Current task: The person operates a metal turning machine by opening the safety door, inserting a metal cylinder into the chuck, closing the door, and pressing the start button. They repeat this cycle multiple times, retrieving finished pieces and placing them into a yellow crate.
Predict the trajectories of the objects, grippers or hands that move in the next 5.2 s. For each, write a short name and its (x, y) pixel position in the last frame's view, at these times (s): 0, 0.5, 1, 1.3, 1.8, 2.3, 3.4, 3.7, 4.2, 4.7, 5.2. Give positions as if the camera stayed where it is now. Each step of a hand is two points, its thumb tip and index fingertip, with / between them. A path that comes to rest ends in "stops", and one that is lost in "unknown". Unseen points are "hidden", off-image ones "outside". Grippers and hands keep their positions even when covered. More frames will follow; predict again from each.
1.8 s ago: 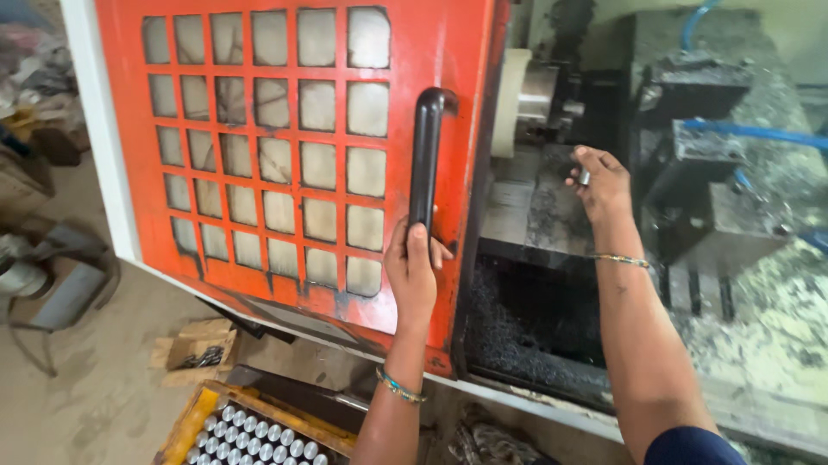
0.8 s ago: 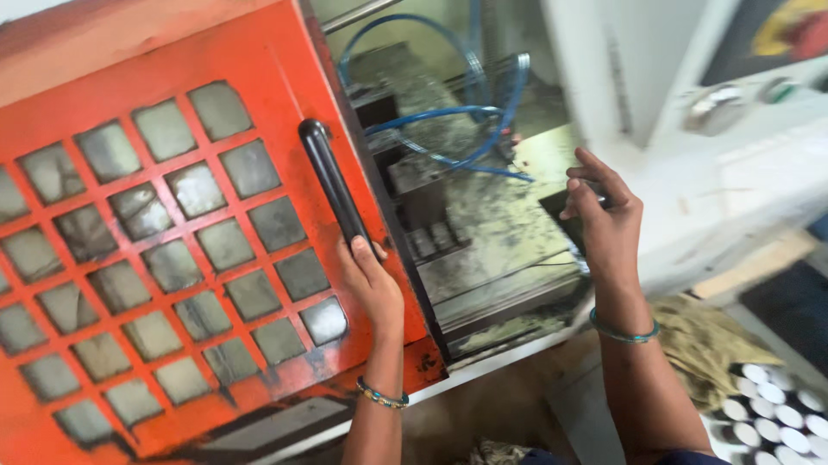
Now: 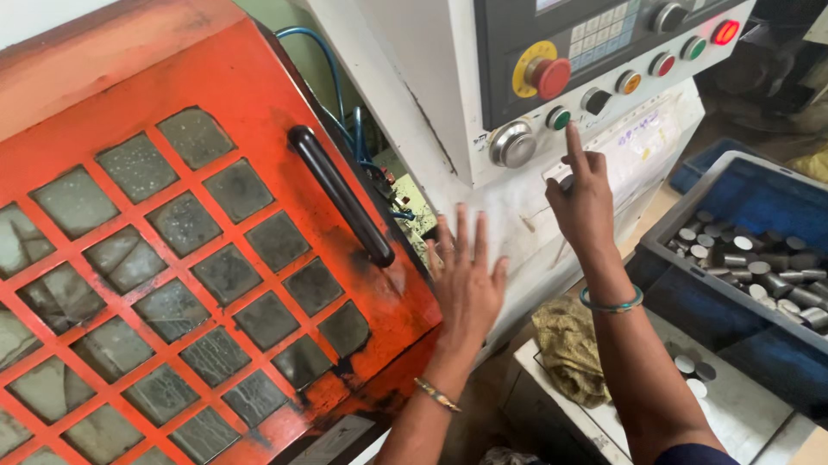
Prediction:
machined steel cylinder: hidden hidden (523, 238) (449, 273) (364, 366) outside outside outside outside outside outside
left hand: (504, 257)/(476, 211) (538, 274)/(510, 227) (521, 281)/(488, 241) (462, 298)/(421, 267) (367, 383)/(342, 368) outside outside outside outside outside outside
right hand: (551, 185)/(572, 125) (554, 182)/(563, 118) (526, 231)/(510, 205) (446, 285)/(432, 238) (367, 386)/(350, 345) outside outside outside outside outside outside

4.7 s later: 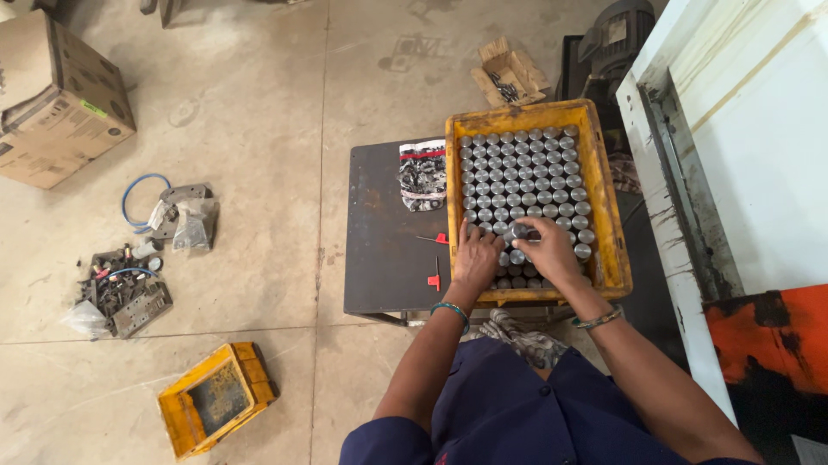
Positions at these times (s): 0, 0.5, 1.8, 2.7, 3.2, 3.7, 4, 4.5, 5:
machined steel cylinder: (523, 231) (518, 240) (518, 243) (482, 254) (478, 261) (475, 260) hidden hidden hidden
machined steel cylinder: hidden hidden (483, 242) (452, 232) (446, 233) (469, 234) (466, 244) hidden hidden
left hand: (495, 253)/(497, 247) (474, 249)/(473, 246) (474, 250)/(485, 230) (444, 243)/(451, 222) (438, 244)/(444, 225) (468, 242)/(468, 221) (456, 241)/(459, 222) (447, 247)/(451, 229) (451, 254)/(454, 238)
right hand: (512, 242)/(515, 220) (507, 249)/(512, 226) (507, 250)/(514, 229) (480, 265)/(477, 245) (478, 265)/(477, 245) (471, 243)/(469, 223) (470, 258)/(468, 237) (465, 263)/(457, 248) (461, 263)/(455, 249)

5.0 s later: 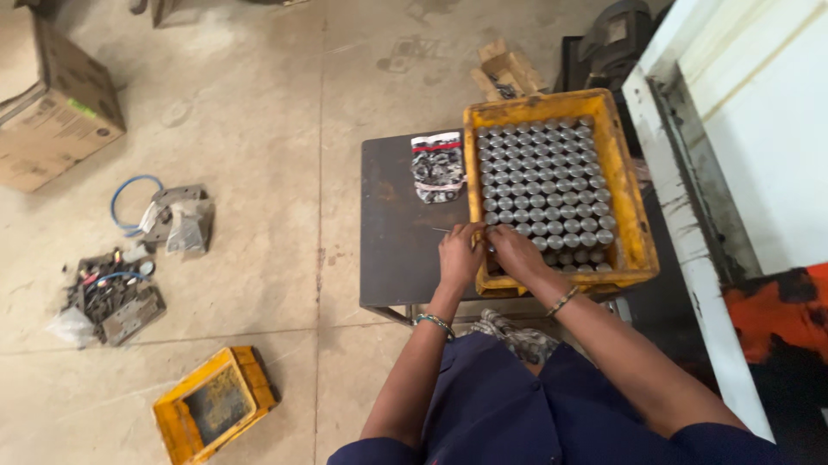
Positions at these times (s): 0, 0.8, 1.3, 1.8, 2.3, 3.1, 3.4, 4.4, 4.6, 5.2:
left hand: (480, 241)/(482, 224) (489, 242)/(485, 234) (489, 245)/(487, 237) (489, 248)/(486, 239) stops
right hand: (491, 249)/(485, 234) (606, 230)/(611, 212) (603, 236)/(609, 216) (616, 224)/(617, 217) (618, 228)/(620, 218) (583, 246)/(603, 227) (592, 248)/(606, 224) (574, 247)/(590, 224) (574, 249)/(590, 225) (554, 250)/(573, 236)

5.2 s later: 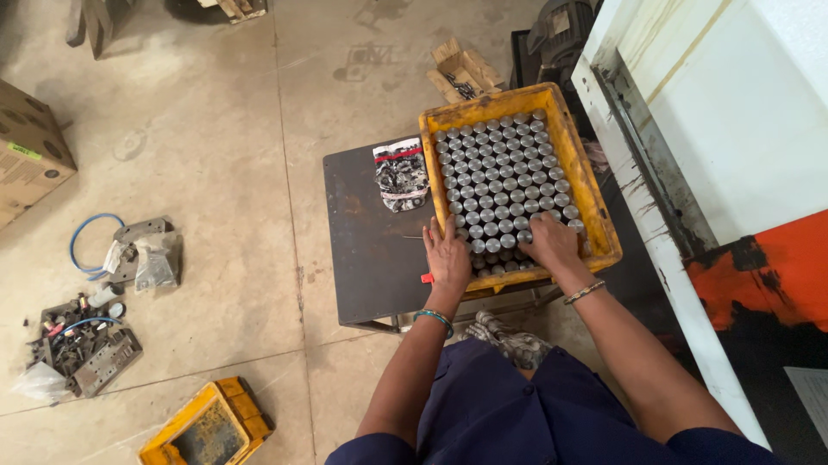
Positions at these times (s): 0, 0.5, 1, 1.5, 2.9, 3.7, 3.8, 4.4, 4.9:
left hand: (460, 247)/(457, 240) (460, 246)/(458, 239) (461, 246)/(458, 239) (461, 248)/(457, 241) (464, 243)/(462, 233) (464, 240)/(457, 225) (464, 240)/(458, 226) (482, 260)/(478, 263) (459, 235)/(462, 234)
right hand: (516, 242)/(532, 226) (514, 244)/(528, 221) (503, 245)/(517, 229) (502, 250)/(512, 225) (483, 254)/(479, 231) (485, 254)/(485, 231) (485, 254)/(487, 230) (492, 265)/(489, 260) (467, 276)/(462, 277)

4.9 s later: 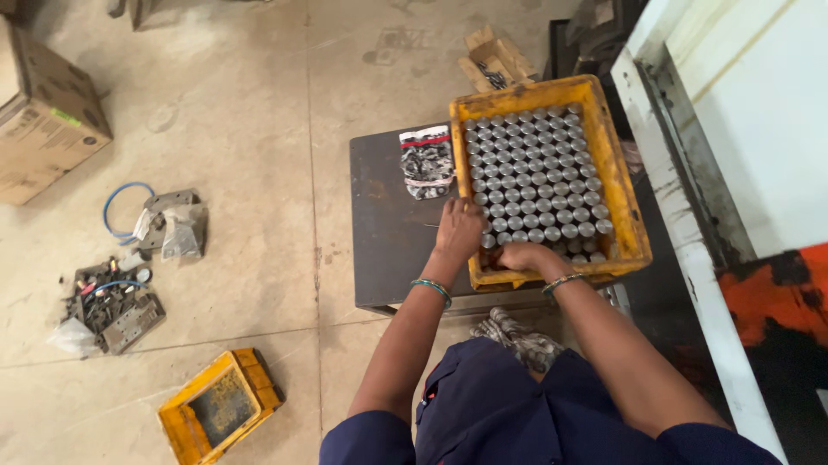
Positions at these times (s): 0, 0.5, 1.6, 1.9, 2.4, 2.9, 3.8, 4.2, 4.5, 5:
left hand: (480, 227)/(482, 226) (484, 239)/(482, 232) (485, 242)/(479, 238) (498, 250)/(478, 235) (483, 242)/(481, 240) (485, 243)/(483, 240) (528, 256)/(526, 228) (547, 243)/(537, 217) (634, 324)/(625, 288) outside
right hand: (484, 269)/(479, 269) (492, 271)/(478, 269) (482, 272)/(481, 269) (478, 269)/(480, 268) (574, 258)/(581, 258) (584, 251)/(584, 249) (629, 276)/(662, 248) outside outside outside

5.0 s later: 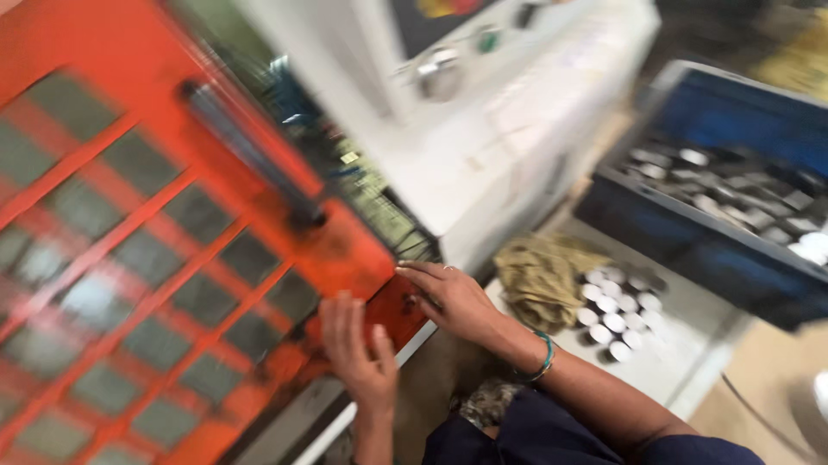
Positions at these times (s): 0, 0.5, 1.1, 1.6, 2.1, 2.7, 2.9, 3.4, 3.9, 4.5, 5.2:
orange sliding safety door: (103, 304) (103, 304) (103, 304) (103, 304) (62, 330) outside outside outside outside outside outside
steel cylinder workpiece: hidden hidden hidden hidden hidden hidden hidden (97, 230) (97, 230) (90, 230) (127, 226)
steel cylinder blank: hidden hidden hidden (636, 237) (398, 235) (322, 291) (263, 316) (165, 285) (139, 235) (122, 235) (106, 226)
left hand: (379, 327)/(358, 302) (532, 332)/(546, 294) (563, 321)/(568, 286) (437, 224)/(437, 199) (320, 173)/(316, 153) (219, 272)/(225, 257) (131, 346)/(137, 333) outside outside outside outside
right hand: (420, 298)/(403, 268) (632, 290)/(639, 269) (636, 282)/(639, 267) (618, 247)/(619, 230) (416, 238)/(400, 214) (334, 301)/(322, 269) (277, 319)/(267, 294) (168, 284)/(160, 271) (119, 220)/(119, 221) (87, 218)/(104, 224) (102, 213)/(102, 213)

